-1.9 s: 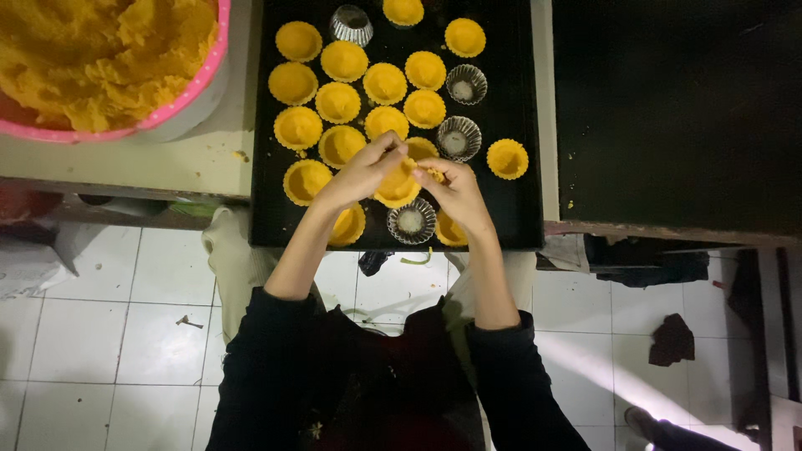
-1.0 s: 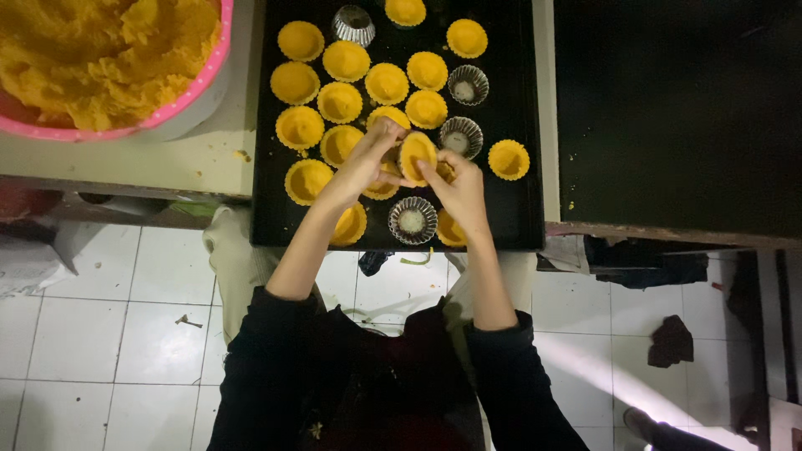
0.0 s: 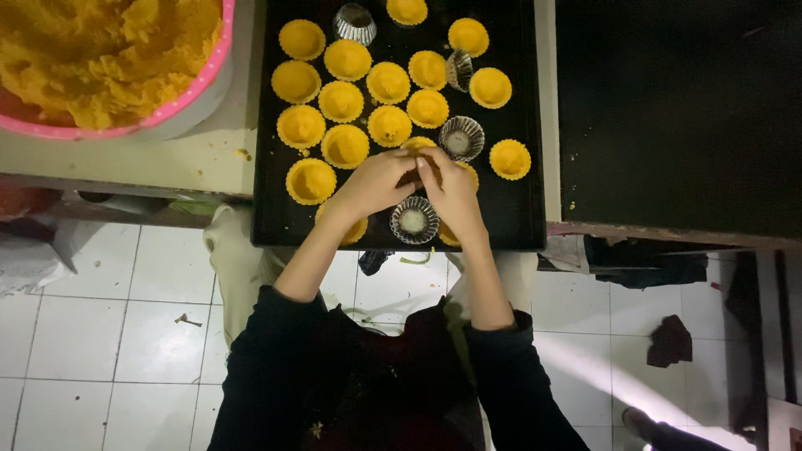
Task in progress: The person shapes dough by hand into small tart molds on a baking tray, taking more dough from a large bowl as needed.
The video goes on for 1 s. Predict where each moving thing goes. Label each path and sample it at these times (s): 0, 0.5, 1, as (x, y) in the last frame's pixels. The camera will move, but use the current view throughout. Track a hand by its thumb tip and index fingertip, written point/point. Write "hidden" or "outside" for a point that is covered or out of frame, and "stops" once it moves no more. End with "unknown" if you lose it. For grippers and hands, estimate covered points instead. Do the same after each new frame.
left hand: (423, 185)/(430, 176) (423, 184)/(418, 186) (420, 180)/(411, 183)

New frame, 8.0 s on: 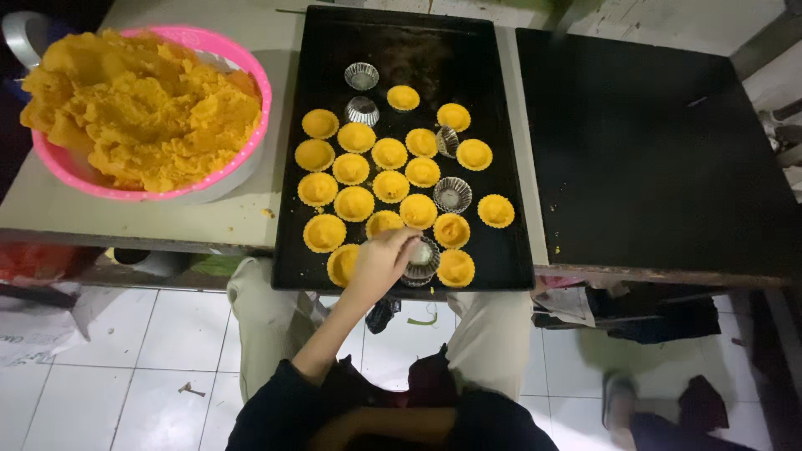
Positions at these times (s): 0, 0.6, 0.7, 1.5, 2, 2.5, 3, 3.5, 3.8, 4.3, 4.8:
fluted metal tart mold: (420, 256) (391, 235) (394, 235) (411, 252) (410, 250) (408, 232) (373, 220) (372, 218) (368, 221) (384, 226) (385, 228)
lump of yellow dough: hidden hidden hidden hidden (223, 132) (271, 109) (372, 201) (374, 216) (376, 222) (383, 224) (385, 226)
left hand: (416, 246)/(419, 243) (400, 243)/(388, 225) (420, 242)/(384, 229) (424, 243)/(400, 224) (418, 242)/(404, 220) (408, 239)/(392, 231) (342, 208)/(365, 201) (366, 210)/(374, 209) (362, 213)/(370, 213) (397, 224)/(390, 206) (385, 221)/(392, 213)
right hand: outside (258, 311)/(243, 315) (241, 230)/(223, 233) (177, 121)/(192, 97) (189, 131)/(206, 130) (284, 71)/(245, 84) (381, 203)/(376, 185) (379, 234)/(375, 225) (372, 243)/(392, 211) (392, 236)/(396, 212) (390, 238)/(404, 203)

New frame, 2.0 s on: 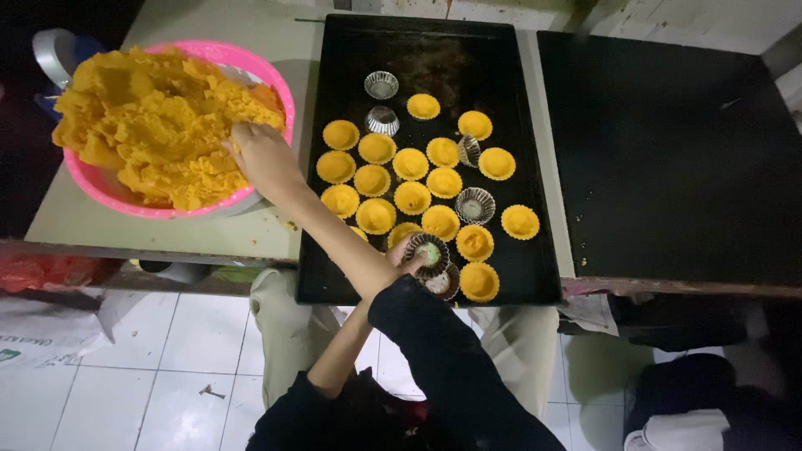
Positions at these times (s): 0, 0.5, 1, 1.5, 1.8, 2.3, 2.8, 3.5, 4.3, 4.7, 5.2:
fluted metal tart mold: (426, 254) (425, 236) (390, 224) (388, 223) (385, 226) (402, 232) (403, 233) (423, 232) (419, 235) (427, 235) (427, 239)
lump of yellow dough: (243, 140) (290, 117) (390, 206) (391, 221) (393, 227) (400, 229) (403, 231) (423, 230) (419, 234) (427, 234) (427, 236)
left hand: (434, 247)/(421, 224) (425, 244)/(409, 235) (360, 213)/(382, 205) (383, 215)/(391, 213) (379, 218)/(387, 218) (415, 230)/(407, 211) (402, 227)/(410, 218) (430, 236)/(415, 211) (407, 233)/(407, 227) (431, 238)/(421, 220) (418, 234)/(420, 222)
right hand: (211, 140)/(227, 139) (303, 78)/(265, 93) (399, 209)/(393, 191) (396, 240)/(393, 230) (390, 249)/(410, 217) (409, 241)/(413, 217) (407, 244)/(422, 208) (430, 230)/(427, 235) (424, 229)/(433, 226) stops

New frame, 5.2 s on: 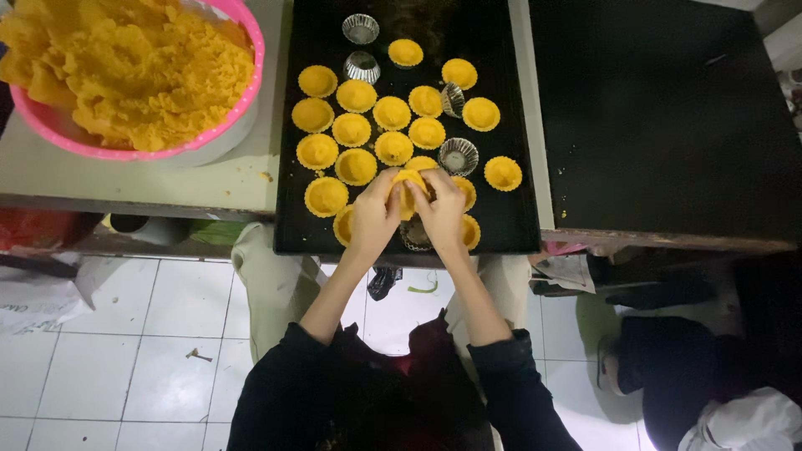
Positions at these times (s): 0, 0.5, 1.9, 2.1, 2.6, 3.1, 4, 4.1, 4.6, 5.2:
fluted metal tart mold: (409, 194) (410, 194) (401, 153) stops
lump of yellow dough: (409, 192) (410, 192) (401, 152) stops
left hand: (400, 189)/(402, 177) (403, 191)/(405, 173) (390, 147)/(387, 118) (387, 151)/(382, 120) (396, 148)/(388, 120) (394, 148)/(388, 116) (391, 152)/(390, 115) (388, 153)/(387, 117) (389, 154)/(388, 122) (405, 167)/(399, 131)
right hand: (411, 184)/(417, 184) (410, 184)/(420, 184) (411, 142)/(419, 141) (403, 147)/(410, 142) (404, 148)/(415, 147) (409, 146)/(417, 145) (406, 142)/(416, 140) (399, 143)/(410, 128) (402, 148)/(413, 145) (402, 149)/(412, 141)

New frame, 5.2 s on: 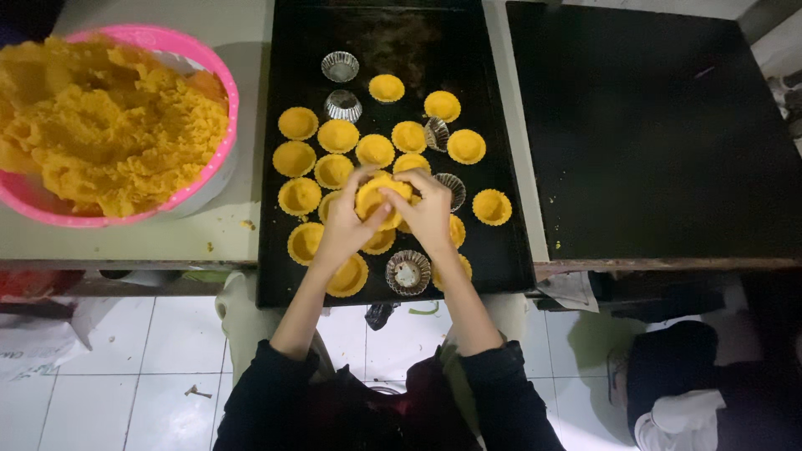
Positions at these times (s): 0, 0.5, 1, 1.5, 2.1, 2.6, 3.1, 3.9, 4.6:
left hand: (388, 211)/(380, 175) (380, 205)/(387, 208) (392, 213)/(393, 222) (355, 185)/(370, 200) (362, 192)/(372, 191) (369, 182)/(376, 197) (356, 184)/(362, 180) (348, 187)/(362, 195) (355, 188)/(359, 183)
right hand: (384, 193)/(394, 184) (388, 212)/(388, 175) (409, 187)/(398, 184) (375, 210)/(384, 186) (395, 198)/(394, 194) (406, 192)/(396, 186) (372, 210)/(384, 194) (389, 204)/(390, 199) (411, 193)/(398, 195)

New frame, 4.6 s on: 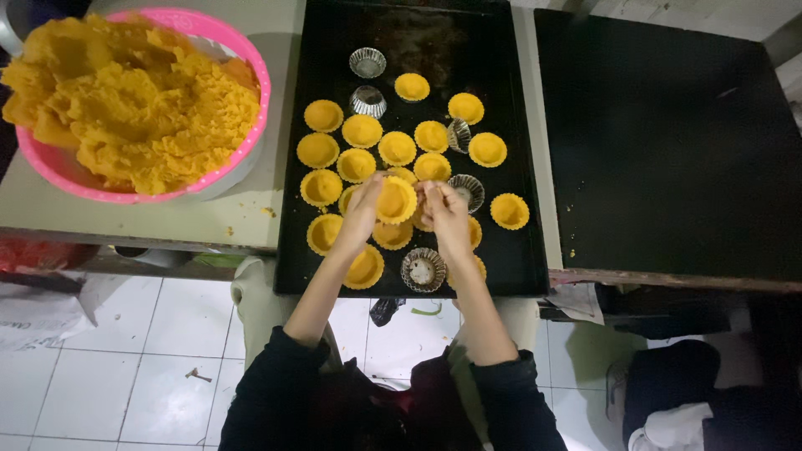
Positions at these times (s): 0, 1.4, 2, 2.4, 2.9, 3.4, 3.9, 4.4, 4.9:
fluted metal tart mold: (393, 200) (400, 218) (398, 231) (399, 231) (402, 222) (392, 203) (396, 213) (403, 223) (394, 202)
lump of yellow dough: (393, 200) (400, 218) (398, 231) (399, 231) (402, 222) (392, 203) (396, 213) (403, 223) (394, 202)
left hand: (377, 181)/(380, 178) (395, 192)/(413, 189) (404, 183)/(416, 187) (402, 180)/(427, 192) (408, 177)/(424, 182) (372, 176)/(397, 187) (382, 173)/(404, 191) (391, 181)/(423, 211) (384, 179)/(396, 184)
right hand: (431, 191)/(418, 192) (412, 206)/(412, 203) (400, 216)/(407, 211) (401, 215)/(409, 213) (407, 210)/(414, 203) (399, 219)/(411, 196) (417, 198)/(413, 201) (423, 199)/(418, 210) (397, 218)/(409, 193)

